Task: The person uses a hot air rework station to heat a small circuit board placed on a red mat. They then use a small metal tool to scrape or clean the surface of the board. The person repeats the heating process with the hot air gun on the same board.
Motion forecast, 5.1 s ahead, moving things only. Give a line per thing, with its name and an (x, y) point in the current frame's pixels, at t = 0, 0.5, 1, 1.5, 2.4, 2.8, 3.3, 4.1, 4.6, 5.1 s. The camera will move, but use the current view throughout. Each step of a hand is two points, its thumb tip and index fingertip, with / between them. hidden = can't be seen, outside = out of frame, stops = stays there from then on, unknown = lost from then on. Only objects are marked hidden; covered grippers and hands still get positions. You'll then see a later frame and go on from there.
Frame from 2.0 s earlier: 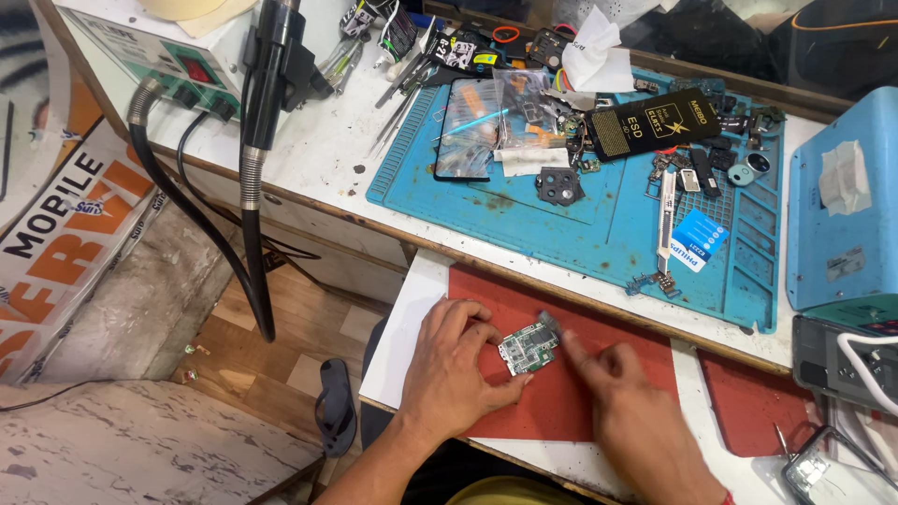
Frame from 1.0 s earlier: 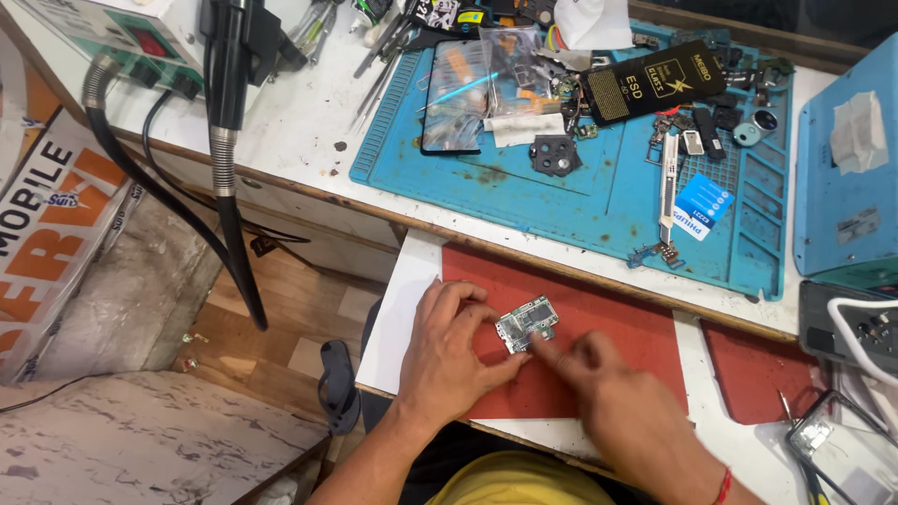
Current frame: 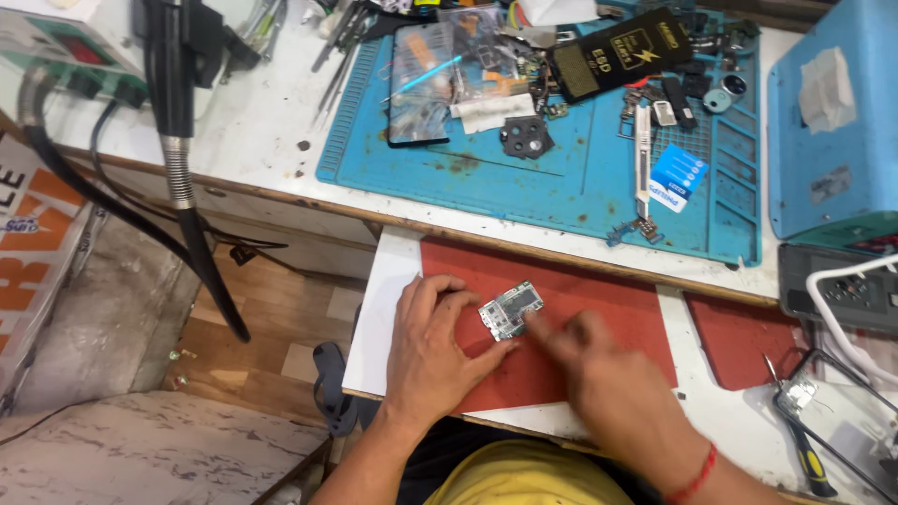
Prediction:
small green circuit board: (511, 311) (508, 311) (508, 310) (510, 306) (505, 325) stops
purple and teal toothbrush: (526, 316) (535, 285) (533, 291) (532, 295) (527, 335) (519, 326) (529, 328) (504, 321) (523, 343) (533, 341)
left hand: (507, 344)/(476, 299) (506, 345)/(476, 309) (508, 347)/(479, 314) (504, 344)/(477, 311) (491, 356)/(476, 312) (498, 363)/(475, 305) (496, 365)/(476, 306) (491, 360)/(476, 304) (504, 362)/(468, 317) (508, 365)/(468, 329)
right hand: (584, 371)/(530, 309) (589, 342)/(544, 278) (590, 352)/(544, 288) (593, 365)/(542, 302) (598, 390)/(536, 332) (582, 370)/(524, 323) (585, 378)/(537, 327) (574, 369)/(516, 320) (588, 402)/(532, 335) (604, 399)/(543, 332)

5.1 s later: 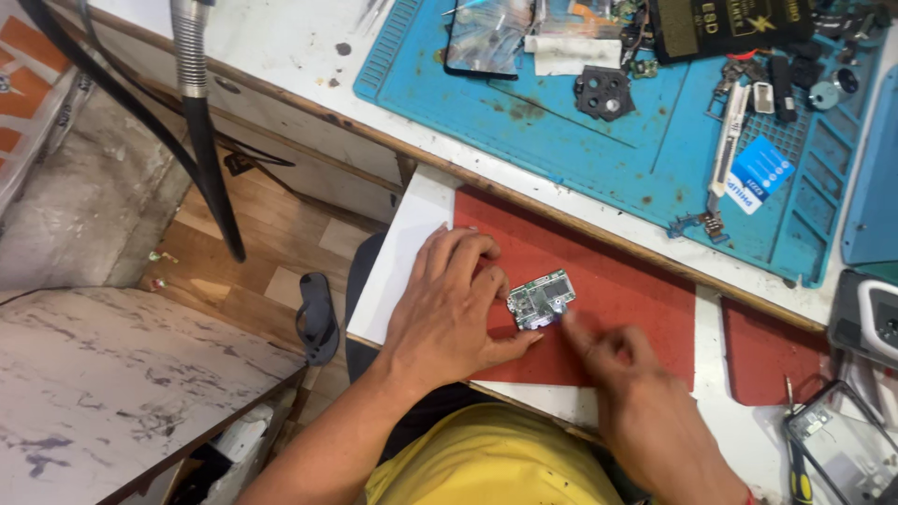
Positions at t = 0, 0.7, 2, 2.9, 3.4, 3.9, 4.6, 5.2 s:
purple and teal toothbrush: (556, 316) (594, 296) (574, 287) (581, 288) (566, 280) (554, 291) (552, 313) (579, 277)
left hand: (530, 337)/(494, 293) (527, 331)/(496, 294) (531, 327)/(505, 281) (532, 330)/(506, 276) (527, 329)/(502, 275) (526, 327)/(501, 276) (527, 324)/(507, 280) (528, 327)/(508, 286)
right hand: (619, 385)/(568, 308) (632, 367)/(600, 292) (615, 354)/(573, 285) (617, 350)/(587, 290) (608, 345)/(573, 282) (604, 355)/(554, 291) (605, 369)/(548, 309) (623, 335)/(584, 276)

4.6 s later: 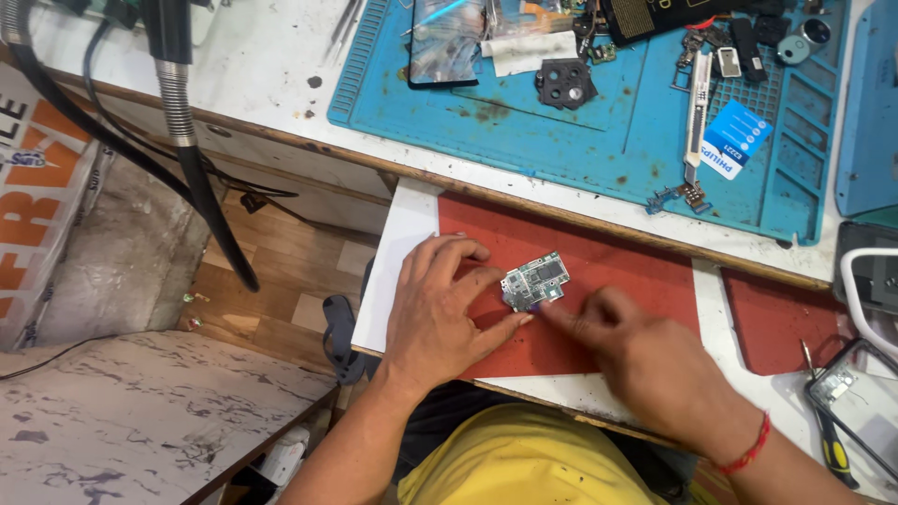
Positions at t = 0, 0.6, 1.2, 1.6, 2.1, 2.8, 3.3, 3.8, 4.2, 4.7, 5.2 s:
purple and teal toothbrush: (537, 304) (563, 265) (564, 305) (552, 303) (537, 301) (604, 280) (636, 294) (641, 275) stops
black hot air gun: (168, 31) (168, 31) (168, 31) (168, 31) outside outside outside (506, 321) (395, 327) (414, 318) (407, 325)
left hand: (521, 319)/(496, 277) (523, 322)/(498, 283) (520, 320)/(493, 281) (516, 323)/(491, 282) (521, 325)/(494, 274) (171, 49)/(102, 23) (187, 61)/(174, 39) (464, 414)/(420, 396) (424, 300)/(435, 292) (455, 295)/(451, 283) (445, 290)/(439, 278)
right hand: (607, 355)/(541, 301) (622, 319)/(576, 265) (624, 379)/(576, 296) (619, 351)/(575, 280) (601, 361)/(544, 300) (623, 301)/(620, 274) (621, 310)/(640, 267) (558, 340)/(578, 303) (548, 350)/(567, 265) (573, 299)/(547, 243) (572, 287)/(554, 244)

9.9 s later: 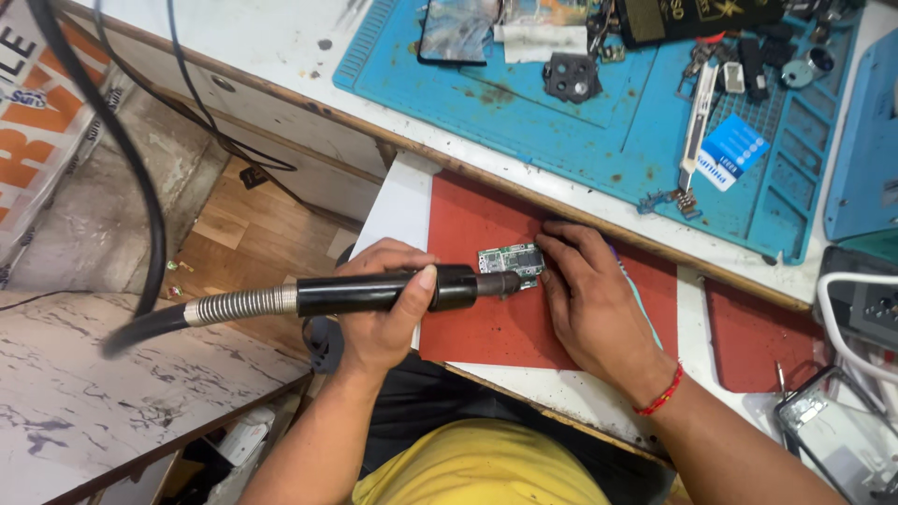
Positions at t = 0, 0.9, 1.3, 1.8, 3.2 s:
black hot air gun: (387, 292) (366, 288) (357, 282) (368, 289) (376, 295)
left hand: (431, 272)/(429, 266) (409, 272)/(408, 264) (398, 261)/(396, 255) (417, 277)/(415, 262) (425, 279)/(418, 265)
right hand: (543, 273)/(539, 238) (536, 291)/(531, 231) (540, 281)/(541, 230) stops

